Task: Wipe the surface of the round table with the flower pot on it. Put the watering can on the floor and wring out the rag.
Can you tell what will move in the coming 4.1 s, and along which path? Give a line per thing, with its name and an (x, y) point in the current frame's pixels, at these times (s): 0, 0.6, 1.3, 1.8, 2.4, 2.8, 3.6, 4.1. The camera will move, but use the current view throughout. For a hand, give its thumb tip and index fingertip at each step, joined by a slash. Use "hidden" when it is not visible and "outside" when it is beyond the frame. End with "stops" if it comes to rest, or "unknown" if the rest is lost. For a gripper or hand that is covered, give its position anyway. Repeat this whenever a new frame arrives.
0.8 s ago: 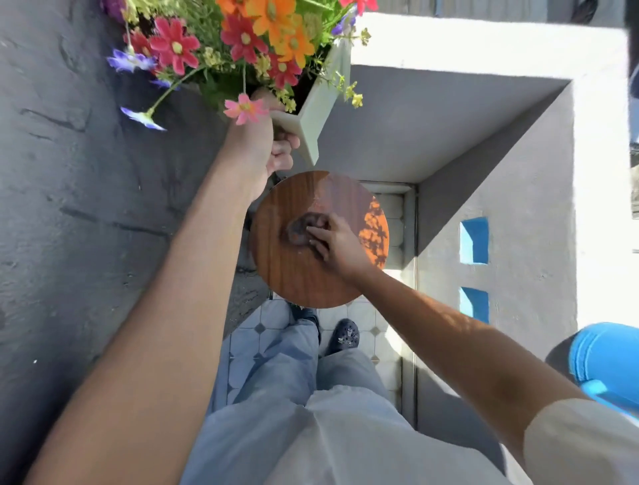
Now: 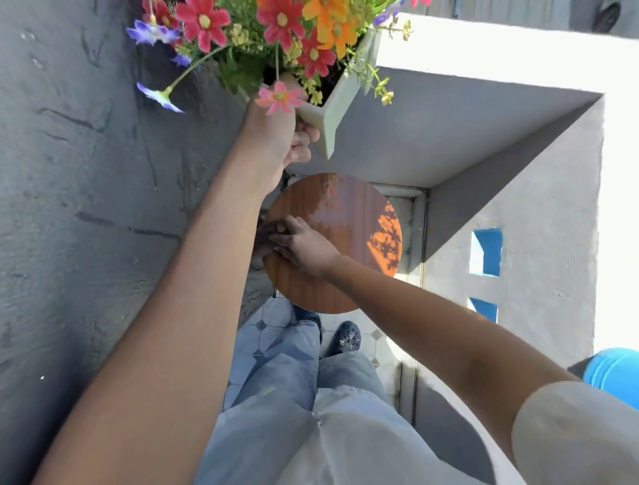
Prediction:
white pot of colorful flowers: (287, 50) (292, 69) (319, 140) (331, 220) (345, 237) stops
brown rag: (268, 238) (287, 291) (349, 304) (383, 309) (440, 365) (548, 433) outside outside
blue watering can: (616, 378) (616, 378) (616, 378) (616, 378) (616, 378) (616, 378) outside outside
left hand: (290, 99)/(307, 118) (287, 120)/(305, 137) (316, 209)/(334, 220) (344, 290)/(358, 300) (375, 291)/(385, 308) (454, 353)/(437, 349) outside outside
right hand: (279, 246)/(272, 236) (304, 301)/(295, 291) (360, 309)/(356, 299) (392, 319)/(386, 309) (461, 371)/(446, 352) (575, 446)/(556, 428) outside outside

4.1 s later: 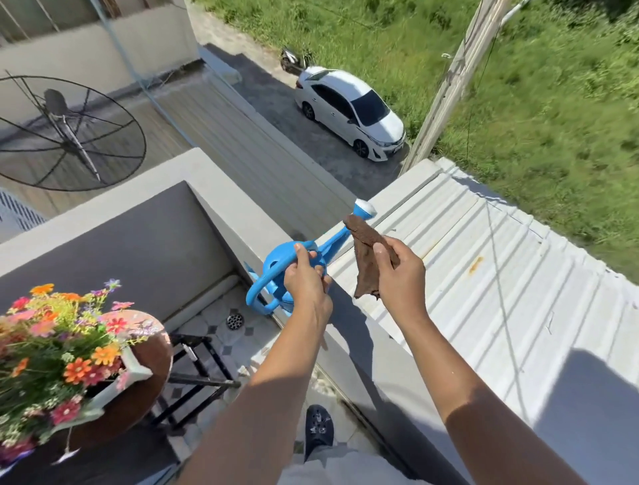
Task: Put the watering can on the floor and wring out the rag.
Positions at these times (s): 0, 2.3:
brown rag: (365, 256) (251, 356)
blue watering can: (282, 272) (259, 371)
left hand: (300, 245)/(315, 254) (241, 362)/(237, 359)
right hand: (380, 245)/(372, 241) (265, 351)/(264, 356)

